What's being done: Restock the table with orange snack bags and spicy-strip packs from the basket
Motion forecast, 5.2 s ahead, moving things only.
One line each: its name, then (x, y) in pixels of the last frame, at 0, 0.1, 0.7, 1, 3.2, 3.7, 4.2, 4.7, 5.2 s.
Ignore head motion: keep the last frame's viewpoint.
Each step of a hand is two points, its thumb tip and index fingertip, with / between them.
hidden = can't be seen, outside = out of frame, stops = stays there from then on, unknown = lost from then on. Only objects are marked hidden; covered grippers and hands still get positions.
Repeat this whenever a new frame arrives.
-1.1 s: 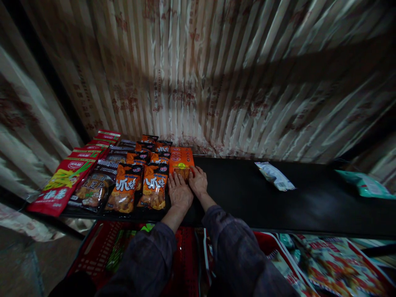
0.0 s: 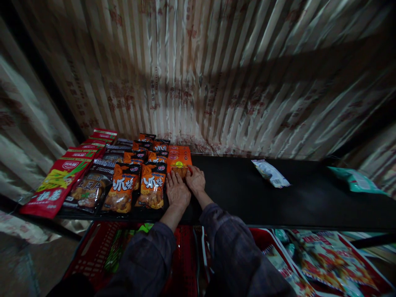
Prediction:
orange spicy-strip pack: hidden hidden hidden hidden (156, 251) (155, 249) (145, 274) outside outside
right hand: (189, 172)/(188, 167) (189, 172)/(188, 167) (187, 171)/(188, 166) (186, 171)/(188, 165) (158, 279)/(156, 264) (161, 266)/(168, 243) (156, 265)/(158, 249) (171, 289)/(174, 276) outside/(173, 287)

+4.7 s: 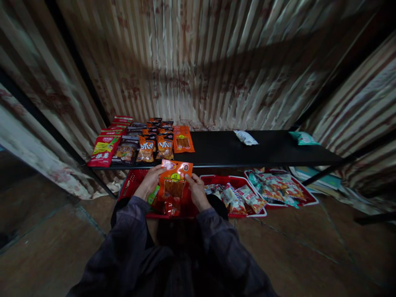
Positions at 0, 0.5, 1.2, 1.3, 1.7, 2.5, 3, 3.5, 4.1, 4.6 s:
orange spicy-strip pack: (174, 182) (174, 185) (177, 181) (176, 181) (173, 180) (173, 168) (173, 165) (173, 167) (178, 169) (179, 176)
right hand: (185, 176)/(185, 176) (187, 174)/(186, 177) (187, 166)/(190, 167) (187, 165)/(190, 166) (184, 170)/(184, 172) (183, 183)/(184, 177) (183, 180)/(184, 175) (184, 181)/(183, 178) (184, 182)/(189, 168) (186, 181)/(186, 175)

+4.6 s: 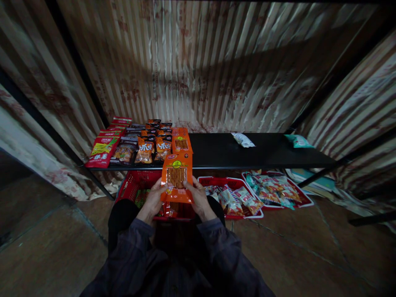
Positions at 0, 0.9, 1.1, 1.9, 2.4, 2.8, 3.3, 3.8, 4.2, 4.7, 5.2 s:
orange spicy-strip pack: (177, 177) (173, 178) (168, 184) (173, 189) (172, 191) (171, 186) (175, 181) (176, 181) (176, 181) (176, 182) (179, 181)
left hand: (170, 185)/(169, 175) (164, 179)/(168, 177) (161, 180)/(170, 179) (160, 177)/(161, 175) (161, 173)/(161, 172) (159, 169)/(160, 167) (167, 185)/(168, 180) (169, 183)/(169, 180) (169, 184)/(168, 180) (171, 183)/(171, 179) (175, 180)/(179, 180)
right hand: (184, 182)/(184, 176) (166, 198)/(165, 180) (173, 188)/(171, 178) (183, 173)/(184, 173) (185, 172)/(185, 172) (183, 185)/(180, 183) (185, 181)/(184, 180) (185, 184)/(184, 179) (185, 183)/(184, 179) (183, 182)/(189, 171) (182, 181)/(174, 178)

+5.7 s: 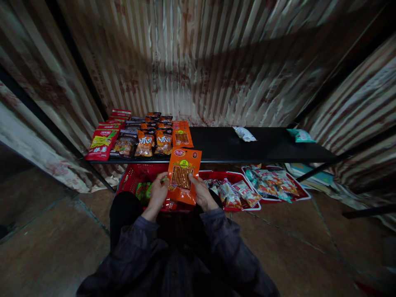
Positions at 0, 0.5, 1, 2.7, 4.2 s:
orange spicy-strip pack: (182, 177) (180, 180) (182, 177) (192, 141) (184, 138)
right hand: (188, 174)/(186, 174) (187, 177)/(186, 177) (192, 182)/(191, 178) (198, 146)/(199, 143) (191, 142)/(189, 141)

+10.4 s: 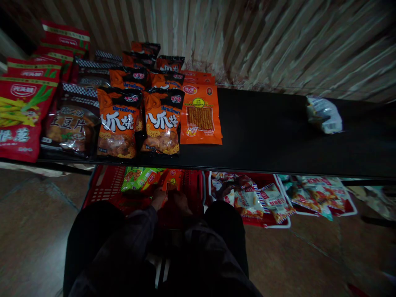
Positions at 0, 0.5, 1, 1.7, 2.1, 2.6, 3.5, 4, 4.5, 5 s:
orange spicy-strip pack: (172, 185) (168, 200) (163, 282) outside outside outside hidden hidden hidden outside
left hand: (167, 186)/(167, 187) (163, 206)/(166, 194) (144, 255)/(146, 233) (112, 275)/(124, 242) outside/(128, 255) outside/(142, 275) outside/(141, 277) outside/(136, 275) outside/(145, 275) outside/(163, 295)

